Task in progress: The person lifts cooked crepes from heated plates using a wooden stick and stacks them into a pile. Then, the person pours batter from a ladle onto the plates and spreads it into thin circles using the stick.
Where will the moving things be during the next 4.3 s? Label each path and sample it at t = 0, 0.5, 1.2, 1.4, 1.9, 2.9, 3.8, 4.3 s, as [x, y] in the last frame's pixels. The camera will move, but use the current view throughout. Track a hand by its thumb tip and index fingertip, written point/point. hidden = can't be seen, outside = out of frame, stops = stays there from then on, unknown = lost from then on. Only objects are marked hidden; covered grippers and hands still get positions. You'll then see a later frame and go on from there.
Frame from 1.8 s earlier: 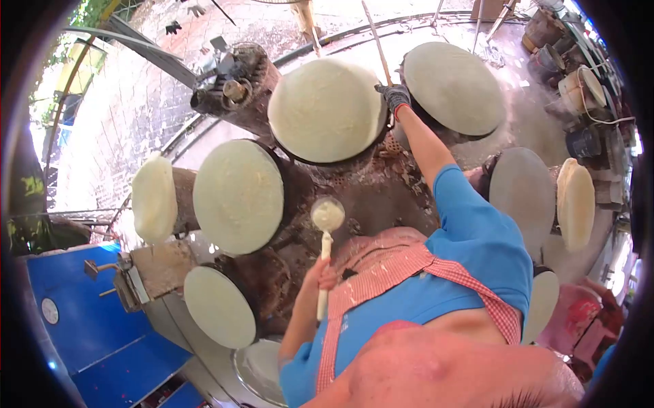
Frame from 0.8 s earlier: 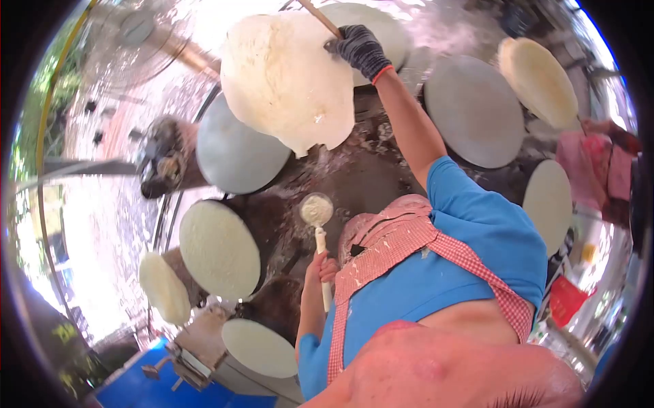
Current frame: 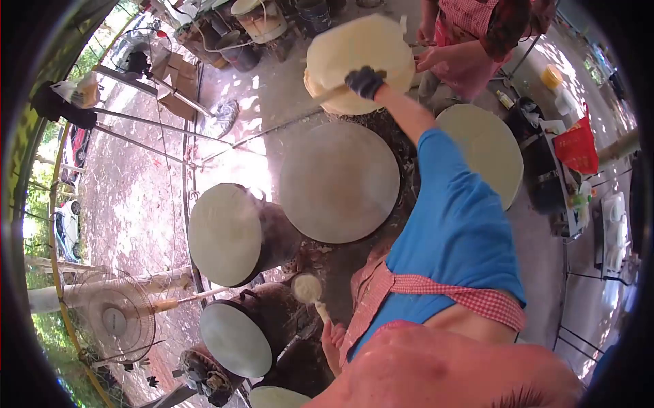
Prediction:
long flat wooden stick: [305, 108] [326, 110] outside [444, 403] [451, 400] outside [357, 155] [326, 155]
metal ladle with pale handle: [321, 309] [329, 319] [468, 404] [472, 385] outside outside [296, 170] [273, 200]
large thin round crepe: [358, 56] [339, 75] hidden hidden hidden hidden hidden hidden
left hand: [326, 321]/[331, 335] [338, 326]/[346, 333] [473, 394]/[468, 399] [472, 381]/[471, 382] outside/[477, 407] outside [306, 182]/[291, 166] [282, 206]/[266, 189]
right hand: [353, 83]/[352, 80] [348, 107]/[347, 91] outside [430, 405]/[424, 407] [447, 393]/[438, 390] [416, 377]/[411, 370] [402, 184]/[398, 172] [351, 174]/[351, 166]

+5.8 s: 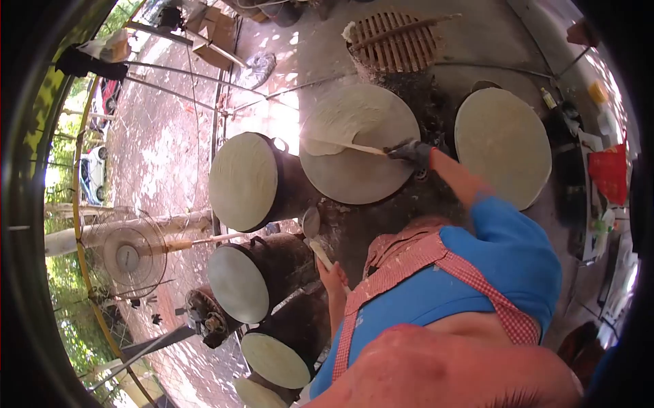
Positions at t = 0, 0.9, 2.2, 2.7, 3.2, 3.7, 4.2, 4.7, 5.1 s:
long flat wooden stick: [349, 146] [355, 117] [422, 165] [389, 212] [409, 182] [399, 173] [391, 141] [381, 175] [380, 153]
metal ladle with pale handle: [319, 251] [326, 277] [327, 302] [308, 311] [301, 324] [327, 290] [328, 292] [318, 295] [315, 271]
left hand: [338, 264]/[320, 254] [347, 285]/[329, 279] [344, 311]/[329, 304] [323, 324]/[309, 311] [313, 338]/[311, 328] [333, 306]/[333, 317] [339, 302]/[336, 312] [322, 306]/[325, 305] [318, 281]/[318, 292]
right hand: [395, 141]/[395, 138] [393, 123]/[390, 124] [478, 154]/[482, 155] [413, 241]/[415, 236] [416, 217]/[417, 207] [418, 202]/[417, 194] [404, 158]/[407, 153] [404, 198]/[404, 192] [420, 169]/[420, 161]

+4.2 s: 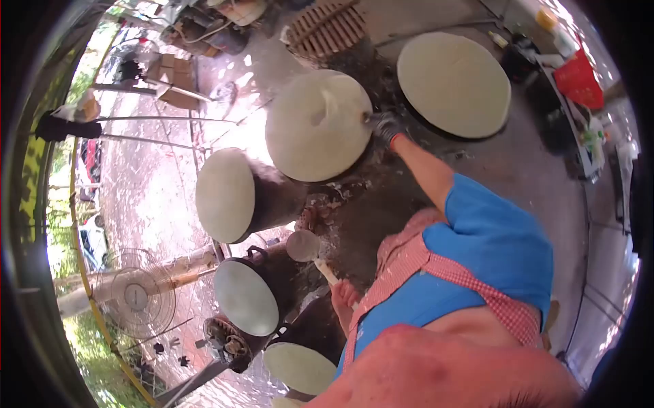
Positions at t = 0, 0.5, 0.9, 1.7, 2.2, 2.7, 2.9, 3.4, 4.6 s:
long flat wooden stick: [342, 108] [339, 138] [336, 122] [347, 162] [473, 147] [517, 177] [523, 167] [518, 50] [498, 46]
metal ladle with pale handle: [324, 268] [317, 276] [306, 250] [326, 220] [393, 235] [449, 222] [443, 222] [439, 243] [421, 247]
left hand: [339, 276]/[338, 287] [324, 287]/[325, 284] [312, 260]/[314, 271] [329, 214]/[333, 226] [391, 241]/[396, 256] [443, 228]/[456, 222] [438, 231]/[450, 223] [435, 254]/[448, 244] [420, 258]/[427, 248]
right hand: [358, 119]/[361, 115] [368, 151]/[368, 149] [377, 123]/[376, 118] [414, 185]/[409, 173] [494, 188]/[498, 175] [544, 220]/[549, 207] [541, 208]/[545, 198] [516, 92]/[516, 96] [506, 78]/[512, 81]

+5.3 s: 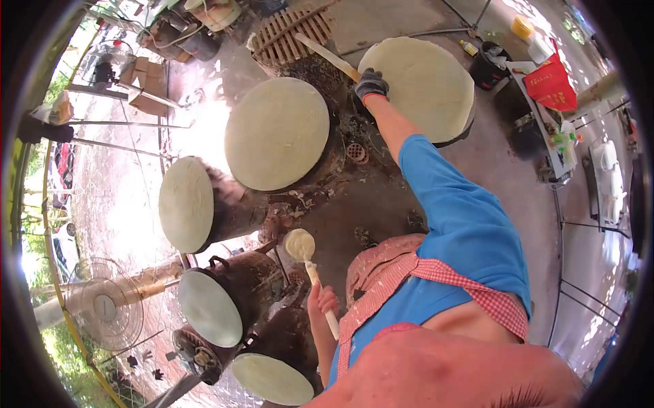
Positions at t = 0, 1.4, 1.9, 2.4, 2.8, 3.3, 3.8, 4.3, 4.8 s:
long flat wooden stick: [329, 56] hidden [262, 13] [179, 142] [267, 273] [328, 320] [376, 324] [372, 326] [378, 398]
metal ladle with pale handle: [312, 272] [279, 257] [277, 248] [288, 289] [312, 292] [368, 303] [417, 298] [406, 333] [420, 398]
large thin round crepe: [421, 88] [287, 22] hidden hidden hidden hidden hidden hidden hidden
left hand: [316, 281]/[318, 290] [285, 265]/[290, 278] [284, 257]/[280, 246] [301, 295]/[296, 294] [320, 292]/[317, 292] [367, 294]/[366, 290] [414, 297]/[416, 296] [404, 332]/[407, 325] [413, 384]/[418, 388]
right hand: [358, 81]/[369, 74] outside [289, 29]/[297, 25] [217, 165]/[221, 165] [268, 241]/[261, 239] [306, 299]/[305, 302] [357, 322]/[355, 323] [349, 313]/[345, 315] [345, 356]/[345, 360]

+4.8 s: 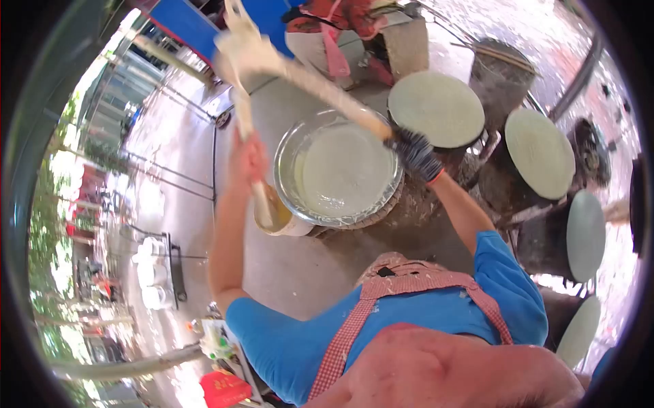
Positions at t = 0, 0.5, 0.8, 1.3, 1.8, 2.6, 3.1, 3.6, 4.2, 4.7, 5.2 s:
long flat wooden stick: [322, 90] [449, 180] [515, 278] [605, 270] [599, 268] [601, 247] [602, 242] [606, 244] [593, 225] [581, 250] [574, 231]
metal ladle with pale handle: [243, 117] [408, 160] [518, 240] [604, 236] [615, 203] [546, 170] [560, 214] [545, 225] [534, 230] [516, 231] [505, 210]
left hand: [260, 136]/[256, 130] [399, 172]/[411, 180] [516, 235]/[524, 245] [600, 243]/[603, 234] [610, 215]/[614, 197] [540, 193]/[540, 171] [555, 229]/[554, 221] [541, 241]/[539, 234] [529, 242]/[528, 239] [510, 240]/[506, 244] [494, 214]/[499, 215]
right hand: [390, 147]/[391, 138] [478, 234]/[476, 231] [513, 329]/[516, 325] [582, 307]/[587, 302] [582, 285]/[585, 284] [590, 265]/[589, 264] [596, 279]/[594, 276] [599, 270]/[599, 267] [597, 264]/[595, 266] [591, 293]/[589, 294] [552, 266]/[556, 262]

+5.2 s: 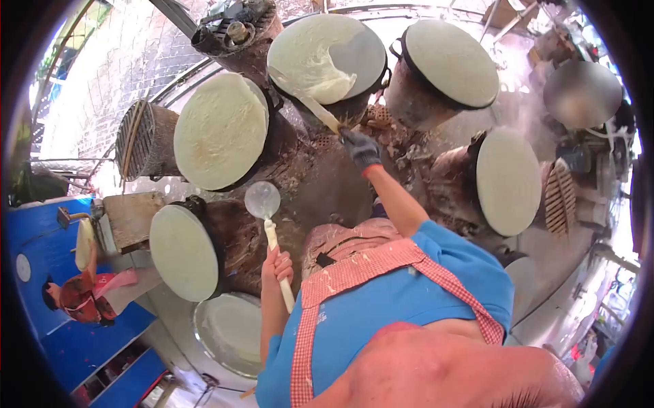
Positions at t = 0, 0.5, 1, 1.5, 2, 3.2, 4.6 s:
long flat wooden stick: [310, 102] [332, 100] [378, 70] [360, 20] [367, 61] [357, 95] [247, 198]
metal ladle with pale handle: [271, 234] [265, 251] [275, 229] [308, 185] [284, 200] [318, 97] [313, 289]
left hand: [275, 248]/[276, 245] [274, 278]/[275, 259] [283, 257]/[279, 236] [312, 209]/[314, 197] [289, 224]/[297, 215] [320, 95]/[321, 104] [320, 297]/[327, 298]
right hand: [348, 141]/[344, 132] [360, 133]/[357, 129] [392, 101]/[390, 99] [378, 41]/[384, 47] [378, 96]/[380, 97] [387, 125]/[382, 116] [250, 140]/[244, 139]

